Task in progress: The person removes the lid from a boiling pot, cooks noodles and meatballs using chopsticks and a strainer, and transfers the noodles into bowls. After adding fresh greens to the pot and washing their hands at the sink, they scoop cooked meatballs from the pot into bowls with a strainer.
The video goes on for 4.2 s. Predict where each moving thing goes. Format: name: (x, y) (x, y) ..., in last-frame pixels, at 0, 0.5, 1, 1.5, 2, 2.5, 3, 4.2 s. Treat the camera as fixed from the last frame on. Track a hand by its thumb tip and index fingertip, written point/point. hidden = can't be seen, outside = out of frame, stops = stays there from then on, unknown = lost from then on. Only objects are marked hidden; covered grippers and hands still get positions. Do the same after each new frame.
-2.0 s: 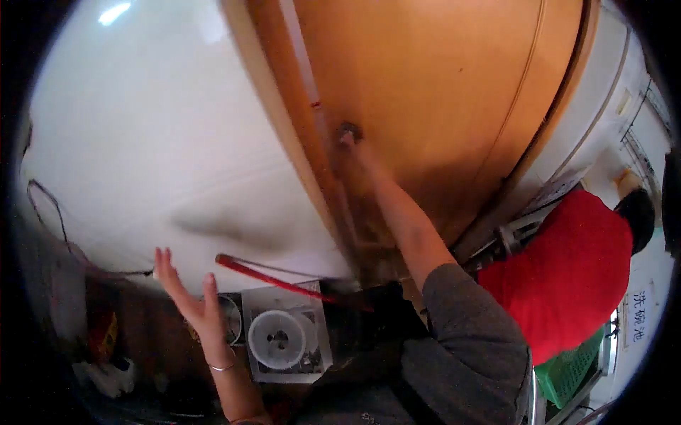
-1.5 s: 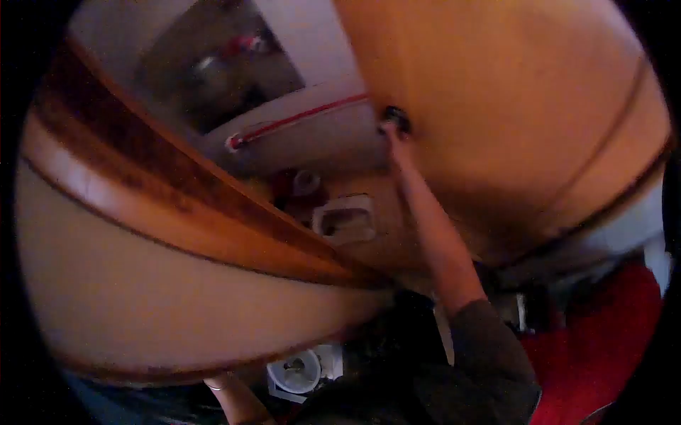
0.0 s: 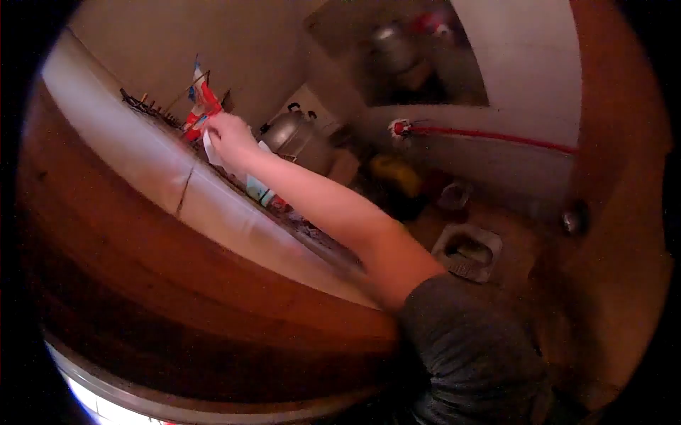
orange wooden door: (617, 223) (617, 223) (617, 223) (617, 223) (651, 263) (591, 377) hidden hidden
white paper tissue: (216, 152) (495, 289) outside outside outside outside outside hidden
right hand: (213, 136)/(210, 134) (510, 280)/(514, 262) outside outside/(472, 399) (572, 192)/(562, 188) (478, 314)/(475, 308) (433, 381)/(447, 364) outside

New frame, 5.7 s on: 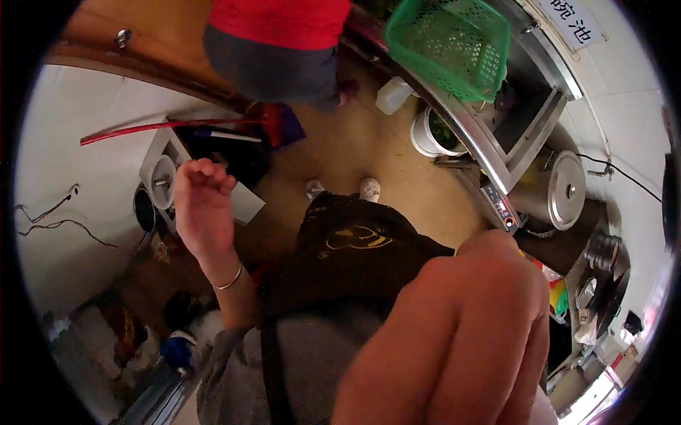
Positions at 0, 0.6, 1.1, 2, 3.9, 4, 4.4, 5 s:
white paper tissue: (543, 410) outside (333, 203) hidden hidden hidden outside hidden

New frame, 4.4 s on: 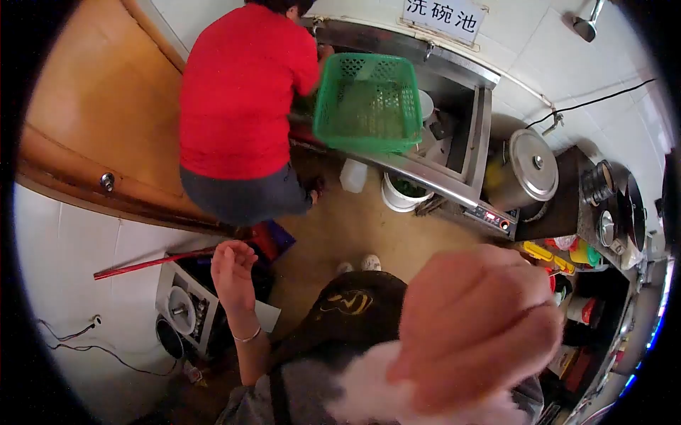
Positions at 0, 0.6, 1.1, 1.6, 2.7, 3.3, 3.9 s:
white paper tissue: (372, 388) (551, 300) (434, 202) (406, 182) hidden hidden hidden
left hand: (226, 249)/(234, 245) (244, 244)/(253, 240) (268, 224)/(277, 222) (288, 211)/(293, 210) (449, 91)/(451, 94) (427, 67)/(428, 65) (420, 63)/(424, 64)
right hand: (503, 262)/(514, 254) (505, 299)/(483, 306) (506, 221)/(494, 235) (415, 193)/(416, 190) (458, 55)/(460, 53) (437, 45)/(438, 38) (420, 69)/(418, 69)

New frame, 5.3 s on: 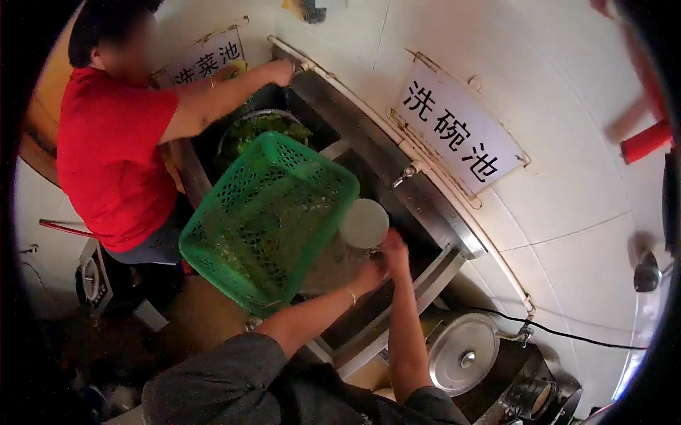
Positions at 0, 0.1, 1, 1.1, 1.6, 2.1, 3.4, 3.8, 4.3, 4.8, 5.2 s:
left hand: (393, 267)/(389, 266) (380, 296)/(374, 291) (340, 382)/(358, 357) (350, 396)/(367, 375) outside outside unknown
right hand: (383, 242)/(388, 231) (374, 267)/(378, 256) outside outside outside outside unknown

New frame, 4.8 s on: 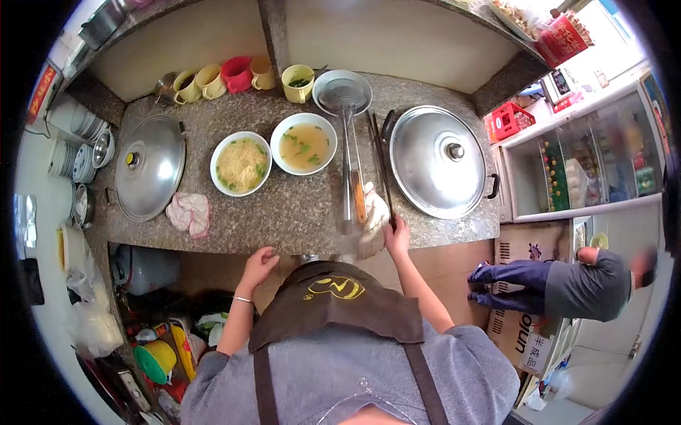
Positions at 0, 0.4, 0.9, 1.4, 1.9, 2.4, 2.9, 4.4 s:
wire strainer with wooden handle: (353, 152) (353, 152) (354, 131) (498, 197) (523, 222) (476, 204) (458, 210) (438, 199)
large steel pot lid with silver knob: (438, 161) (438, 161) (438, 161) (438, 161) (449, 161) (371, 125) (211, 190) (159, 205)
left hand: (278, 259)/(271, 250) (276, 258)/(270, 249) (294, 242)/(288, 229) (453, 172)/(456, 157) (478, 158)/(479, 147) (399, 108)/(401, 90) (201, 173)/(192, 159) (144, 198)/(136, 192)
right hand: (391, 226)/(396, 216) (373, 210)/(380, 196) (359, 183)/(371, 169) (487, 249)/(491, 240) (513, 260)/(513, 252) (488, 237)/(486, 228) (474, 244)/(469, 241) (450, 206)/(441, 207)

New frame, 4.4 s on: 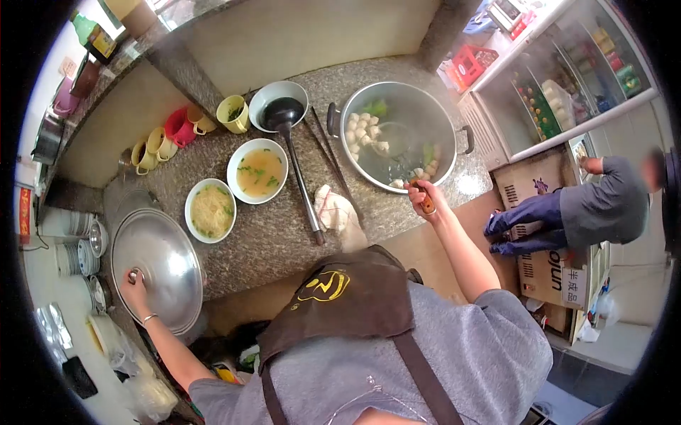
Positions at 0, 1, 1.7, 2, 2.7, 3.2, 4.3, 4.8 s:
wire strainer with wooden handle: (408, 175) (388, 166) (382, 153) (404, 180) (471, 144) (442, 171) (439, 157) (457, 150)
large steel pot lid with silver knob: (156, 272) (147, 239) (154, 233) stops
left hand: (139, 273)/(131, 270) (131, 239)/(123, 237) (142, 227)/(132, 224) (160, 261)/(153, 262) (290, 303)/(282, 304) (318, 334)/(311, 336) (337, 323)/(332, 323) (333, 311)/(329, 311)
right hand: (418, 181)/(408, 185) (394, 180)/(383, 179) (386, 164)/(379, 168) (416, 191)/(406, 195) (505, 150)/(506, 154) (477, 172)/(466, 184) (467, 175)/(452, 179) (483, 169)/(468, 170)

